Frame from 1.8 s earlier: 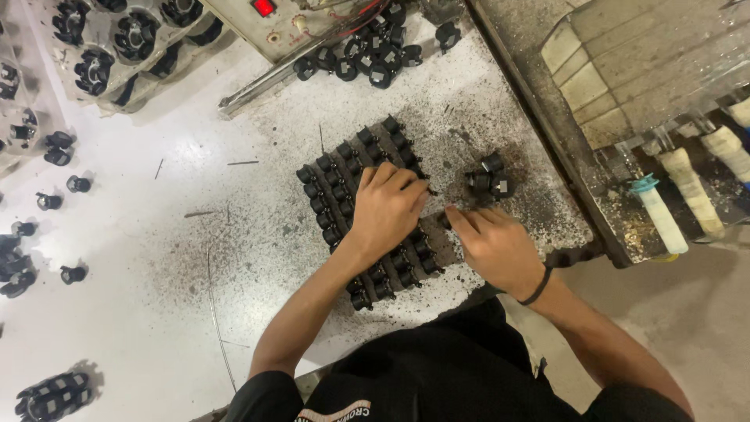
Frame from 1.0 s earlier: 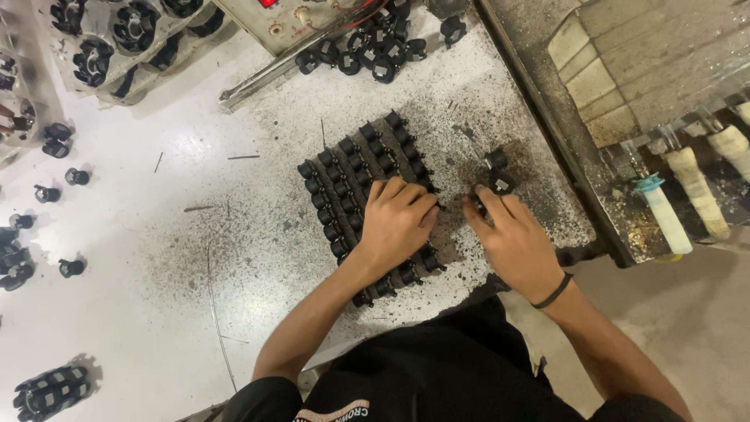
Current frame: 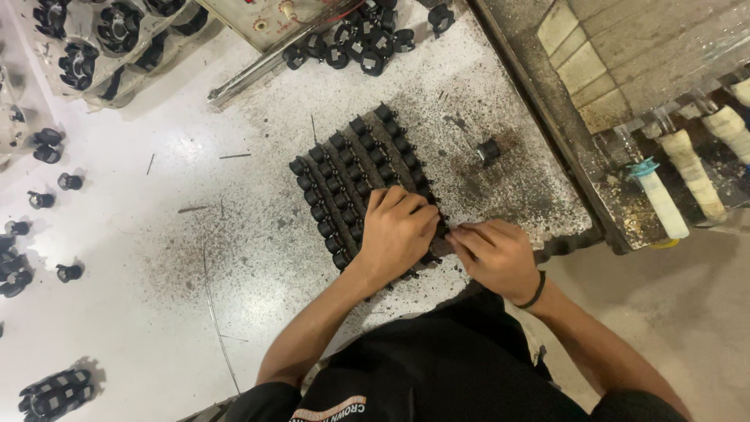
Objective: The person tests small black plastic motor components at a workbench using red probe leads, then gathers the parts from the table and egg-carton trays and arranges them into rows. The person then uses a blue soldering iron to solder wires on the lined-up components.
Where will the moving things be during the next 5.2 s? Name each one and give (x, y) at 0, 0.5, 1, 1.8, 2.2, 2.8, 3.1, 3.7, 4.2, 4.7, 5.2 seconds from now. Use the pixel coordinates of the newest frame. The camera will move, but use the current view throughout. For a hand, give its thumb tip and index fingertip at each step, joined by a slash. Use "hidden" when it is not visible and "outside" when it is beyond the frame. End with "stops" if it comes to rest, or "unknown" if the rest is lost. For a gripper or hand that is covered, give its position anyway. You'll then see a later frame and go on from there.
blue soldering iron: outside outside outside outside outside outside outside outside (527, 249) (603, 314) (591, 317)
thin solder wire: (216, 322) (216, 322) (216, 322) hidden hidden hidden (454, 385) (526, 312) (458, 306) (404, 301) (357, 296)
small black motor component: (487, 150) (493, 181) (454, 245) stops
left hand: (432, 221)/(432, 217) (440, 238)/(439, 231) (447, 248)/(448, 236) (230, 256)/(204, 257) (224, 239)/(215, 227) (286, 305)/(290, 300) (436, 366)/(442, 360) (512, 302)/(522, 296) (527, 275)/(539, 267) (445, 272)/(457, 251) (455, 280)/(461, 257)
right hand: (451, 242)/(456, 237) (497, 194)/(491, 183) (462, 257)/(469, 247) outside/(444, 388) outside outside outside (737, 280)/outside (523, 311)/(527, 242) (606, 321)/(600, 298) (591, 316)/(592, 297)

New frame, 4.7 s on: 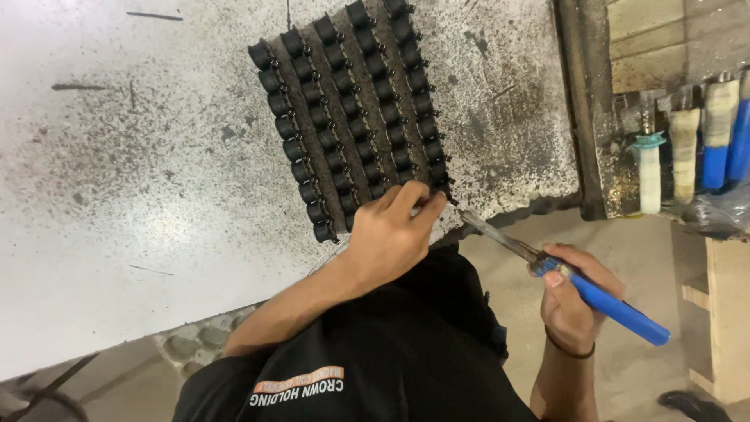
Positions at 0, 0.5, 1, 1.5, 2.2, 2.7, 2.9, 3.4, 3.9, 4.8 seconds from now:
blue soldering iron: (557, 271) (548, 268) (541, 268) (560, 247) (532, 243) (557, 226) (550, 221) (526, 208) (547, 200) (517, 191)
thin solder wire: (395, 252) (341, 243) (342, 246) (326, 223) (347, 225) (328, 206) (335, 215) (340, 212) hidden hidden
left hand: (422, 215)/(442, 196) (429, 225)/(441, 201) (439, 231)/(445, 209) (428, 209)/(437, 183) (440, 214)/(443, 194) (423, 190)/(435, 162) (427, 194)/(436, 166) (432, 187)/(436, 171) (426, 191)/(436, 169) (430, 169)/(438, 150)
right hand: (557, 277)/(554, 254) (553, 273)/(552, 255) (540, 268)/(551, 253) (576, 256)/(579, 241) (533, 249)/(549, 230) (574, 231)/(602, 217) (571, 227)/(590, 213) (517, 217)/(543, 198) (547, 205)/(562, 189) (521, 200)/(542, 177)

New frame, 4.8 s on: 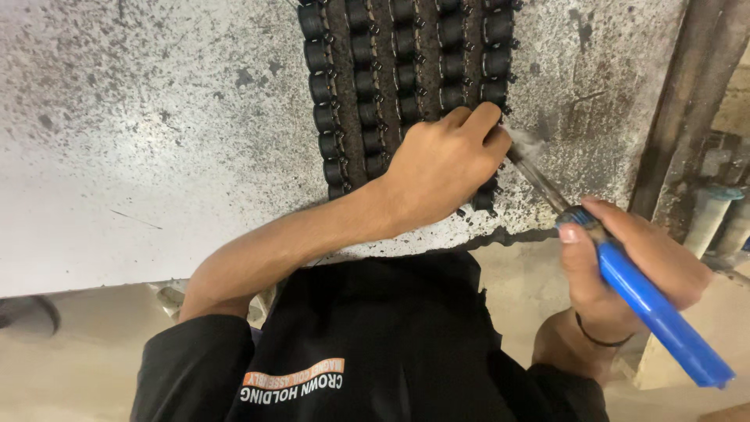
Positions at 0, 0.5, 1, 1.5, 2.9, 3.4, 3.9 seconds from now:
blue soldering iron: (591, 233) (584, 252) (634, 238) (620, 210) (633, 174) (655, 148) (647, 138)
thin solder wire: hidden hidden hidden (330, 237) (354, 218) (339, 201) (361, 201)
left hand: (473, 161)/(489, 143) (319, 230)/(313, 212) (291, 227)/(308, 216) (472, 113)/(484, 96) (491, 106)/(493, 92) (518, 26)/outside (491, 69)/(498, 54)
right hand: (571, 225)/(599, 203) (601, 257)/(619, 239) (644, 242)/(648, 220) (631, 211)/(665, 203) (629, 167)/(641, 152) (674, 146)/(674, 128) (641, 137)/(654, 119)

